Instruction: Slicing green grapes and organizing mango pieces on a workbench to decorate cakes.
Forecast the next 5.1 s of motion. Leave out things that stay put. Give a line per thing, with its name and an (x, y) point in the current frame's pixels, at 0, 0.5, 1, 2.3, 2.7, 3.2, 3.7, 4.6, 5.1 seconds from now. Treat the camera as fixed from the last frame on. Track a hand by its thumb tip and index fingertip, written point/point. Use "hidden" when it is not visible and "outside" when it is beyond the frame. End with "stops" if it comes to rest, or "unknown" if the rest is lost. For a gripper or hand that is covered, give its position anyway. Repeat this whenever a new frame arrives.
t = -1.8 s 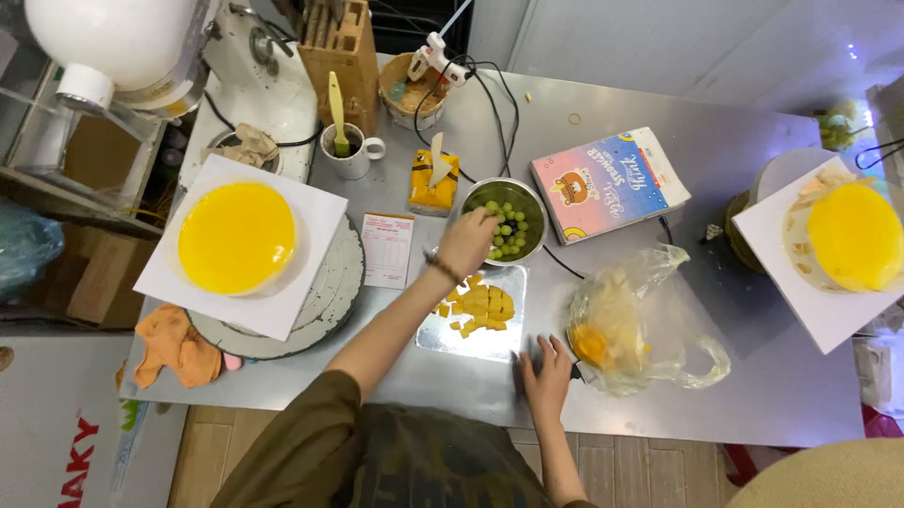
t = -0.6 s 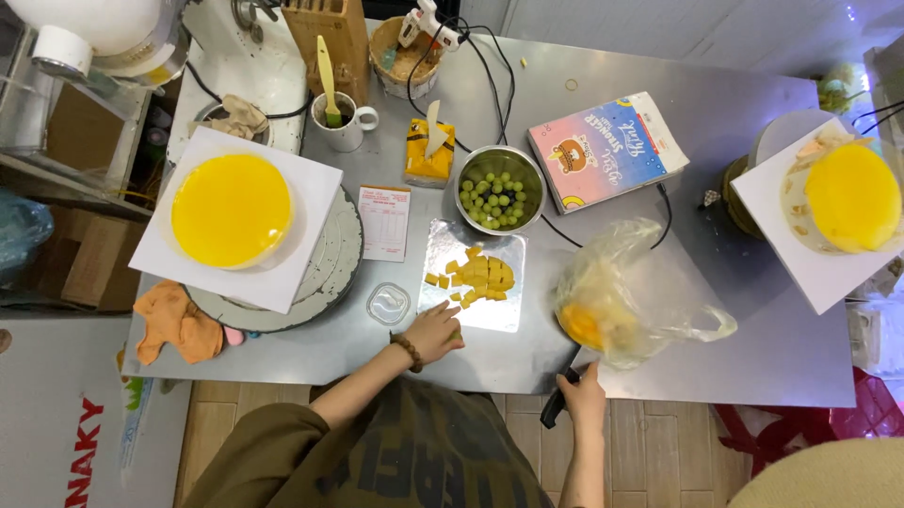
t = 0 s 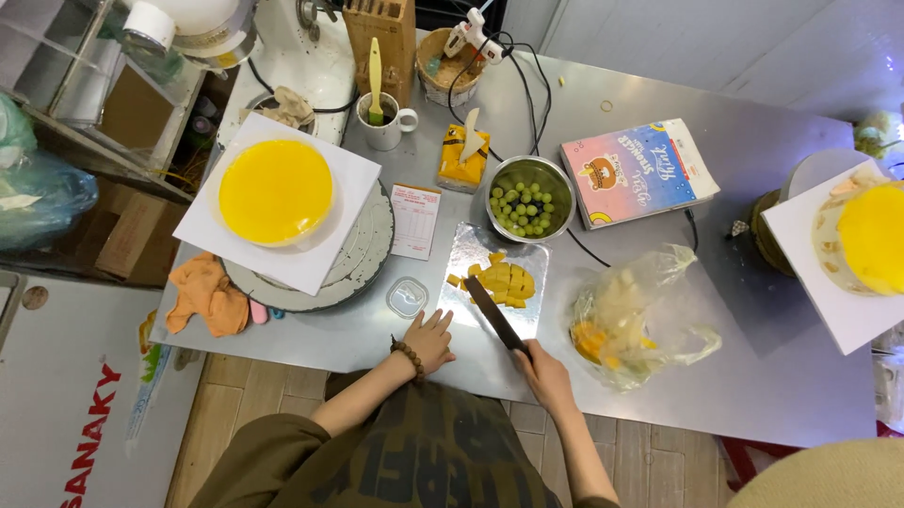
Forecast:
black-handled kitchen knife: (500, 323) (495, 292) (507, 288) (468, 295) (496, 299) (521, 333) (524, 334) (493, 318) (482, 327)
green grape: hidden hidden (457, 325) (464, 302) (465, 294) hidden hidden hidden hidden
left hand: (454, 357)/(444, 338) (452, 363)/(441, 341) (463, 335)/(460, 317) (470, 309)/(463, 299) (454, 312)/(456, 279) (490, 285)/(496, 263) (542, 202)/(534, 201) (469, 298)/(468, 290) (460, 303)/(456, 299)
right hand: (515, 353)/(521, 351) (511, 312)/(521, 315) (518, 315)/(525, 316) (474, 323)/(474, 321) (493, 319)/(496, 296) (519, 356)/(520, 335) (521, 367)/(524, 346) (495, 345)/(499, 322) (488, 356)/(488, 329)

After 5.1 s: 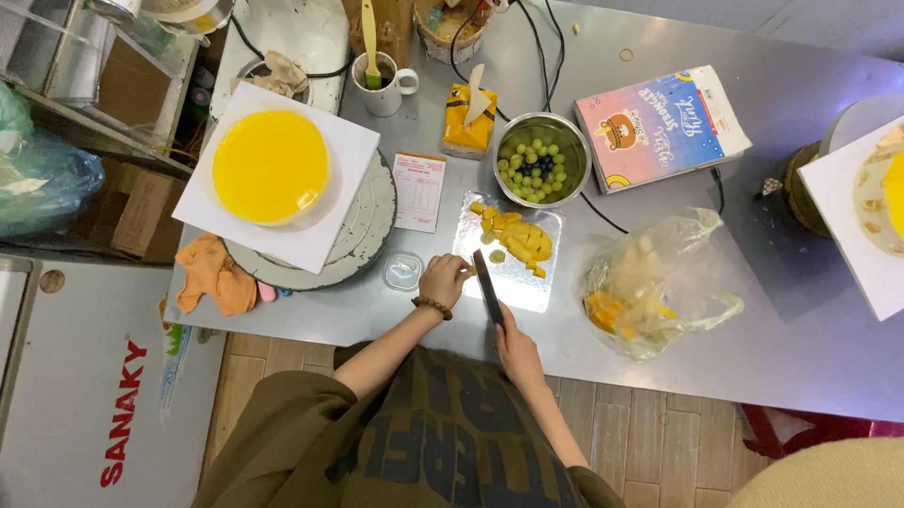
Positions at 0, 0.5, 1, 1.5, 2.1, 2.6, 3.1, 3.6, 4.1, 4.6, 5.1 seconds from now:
black-handled kitchen knife: (492, 301) (491, 299) (493, 293) (491, 295) (495, 255) (486, 296) (481, 295) (471, 289) (484, 253) (554, 287) (550, 295)
green grape: (472, 270) (471, 266) (473, 266) (472, 264) (467, 255) (465, 275) (464, 282) (464, 287) (478, 269) (486, 251) (486, 251)
left hand: (470, 275)/(466, 270) (472, 272)/(467, 267) (473, 274)/(473, 263) (474, 271)/(471, 265) (470, 261)/(467, 251) (471, 274)/(462, 275) (466, 284)/(461, 282) (463, 284)/(459, 283) (476, 274)/(465, 253) (523, 184)/(522, 179) (523, 173)/(533, 166)
right hand: (498, 328)/(499, 301) (501, 330)/(497, 302) (501, 323)/(499, 294) (499, 324)/(497, 298) (497, 287)/(501, 257) (495, 328)/(494, 301) (488, 324)/(486, 301) (480, 314)/(476, 300) (489, 280)/(490, 264) (549, 304)/(550, 289) (546, 323)/(547, 310)

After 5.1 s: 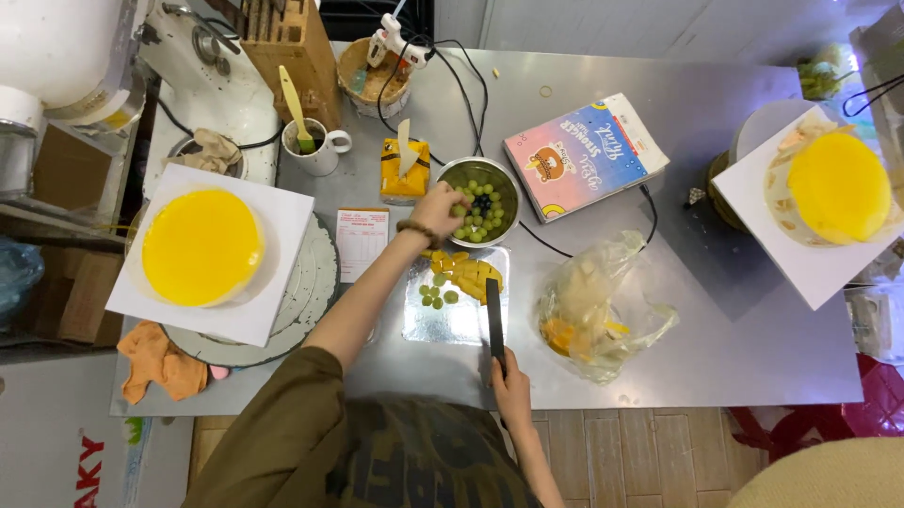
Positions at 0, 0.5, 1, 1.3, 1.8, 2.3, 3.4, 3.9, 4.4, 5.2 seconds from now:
black-handled kitchen knife: (496, 334) (427, 330) (437, 345) (421, 325) (440, 298) (501, 311) (505, 314) (506, 318) (502, 319) (432, 321)
green grape: (459, 210) (410, 319) (411, 318) (411, 316) (415, 308) (428, 293) (428, 293) (428, 293) (428, 293) hidden
left hand: (456, 217)/(465, 209) (414, 327)/(408, 318) (417, 324)/(407, 317) (416, 324)/(407, 319) (409, 310)/(414, 291) (473, 189)/(468, 194) (501, 206)/(496, 201) (483, 181)/(479, 184) (479, 187)/(476, 177) (412, 319)/(407, 314)
right hand: (495, 363)/(495, 349) (437, 352)/(439, 347) (448, 370)/(452, 367) (433, 347)/(436, 347) (448, 332)/(448, 301) (494, 330)/(494, 314) (500, 330)/(499, 317) (502, 335)/(499, 324) (498, 337)/(496, 323) (442, 343)/(445, 345)

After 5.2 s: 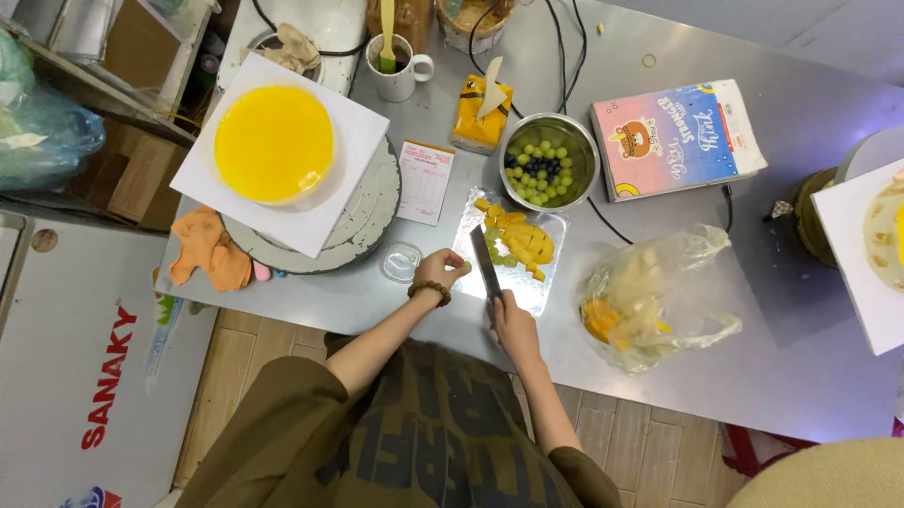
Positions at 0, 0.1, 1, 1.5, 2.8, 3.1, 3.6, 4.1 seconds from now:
black-handled kitchen knife: (490, 278) (481, 286) (490, 256) (504, 264) (464, 263) (481, 265) stops
green grape: (466, 267) (466, 266) (469, 262) (463, 271) (459, 272) (473, 271) (477, 268) (654, 320)
left hand: (466, 272)/(461, 265) (466, 272)/(461, 266) (468, 267)/(467, 258) (469, 277)/(464, 262) (462, 285)/(456, 268) (464, 287)/(465, 258) (475, 276)/(478, 257) (644, 329)/(664, 306)
right hand: (497, 301)/(497, 303) (489, 310)/(491, 311) (487, 280)/(495, 256) (501, 287)/(501, 273) (467, 286)/(469, 287) (482, 286)/(483, 284) (481, 283)/(482, 280) (508, 300)/(509, 297)

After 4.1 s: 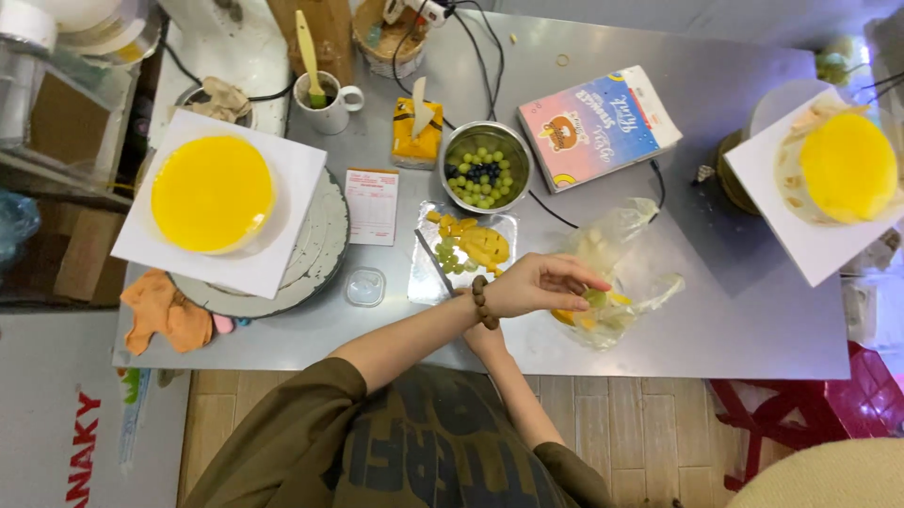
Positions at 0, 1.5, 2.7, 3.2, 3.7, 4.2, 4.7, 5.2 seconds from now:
black-handled kitchen knife: (444, 277) (537, 280) (535, 287) (450, 286) (446, 297) (432, 276) (471, 284) (510, 294)
green grape: hidden hidden hidden (430, 281) (432, 277) (431, 280) (450, 285) (455, 286)
left hand: (587, 308)/(601, 283) (491, 302)/(486, 302) (488, 161)/(496, 148) (430, 288)/(427, 273) (434, 283)/(430, 273) (433, 284)/(429, 277) (447, 300)/(439, 272) (451, 284)/(450, 273)
right hand: (473, 308)/(476, 305) (530, 295)/(530, 293) (529, 304)/(530, 300) (459, 306)/(464, 311) (454, 319)/(459, 323) (438, 296)/(443, 298) (475, 297)/(471, 289) (510, 305)/(504, 299)

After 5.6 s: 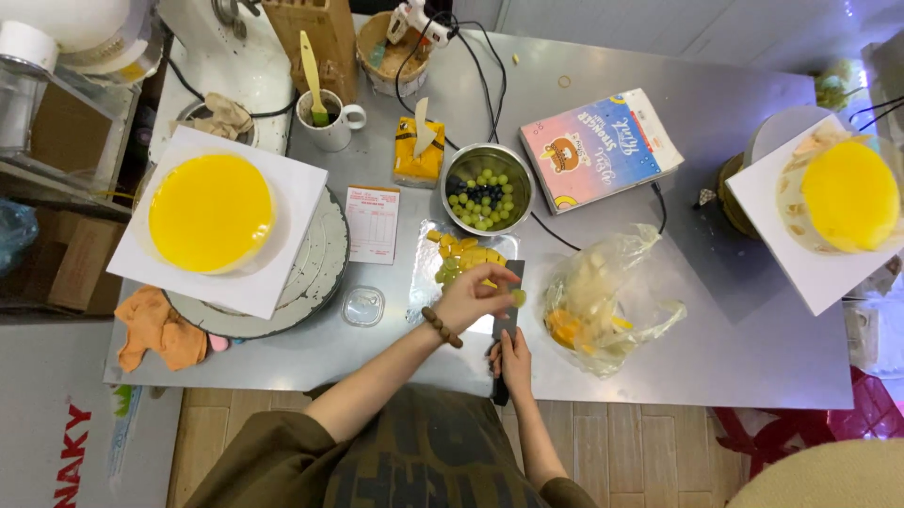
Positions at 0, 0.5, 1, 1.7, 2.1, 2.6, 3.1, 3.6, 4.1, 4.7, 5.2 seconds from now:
black-handled kitchen knife: (506, 325) (510, 299) (510, 316) (511, 315) (511, 314) (516, 310) (518, 314) (468, 306) (452, 307) (435, 280) (492, 281)
green grape: (517, 298) (556, 380) hidden hidden hidden hidden hidden hidden hidden hidden hidden
green grape: hidden hidden hidden hidden hidden hidden hidden (454, 239) (436, 293) (437, 295) (448, 280)
left hand: (512, 300)/(514, 280) (547, 392)/(555, 363) outside (383, 349)/(385, 347) (358, 325)/(326, 304) (501, 197)/(495, 197) (503, 198)/(495, 199) (453, 248)/(452, 235) (439, 297)/(432, 292) (438, 299)/(434, 293) (436, 282)/(443, 264)
right hand: (507, 332)/(497, 332) (510, 326)/(503, 333) (510, 324)/(502, 324) (510, 322)/(503, 323) (510, 323)/(503, 324) (510, 320)/(506, 318) (513, 322)/(508, 319) (485, 321)/(489, 320) (460, 327)/(465, 335) (441, 302)/(446, 304) (484, 295)/(482, 298)

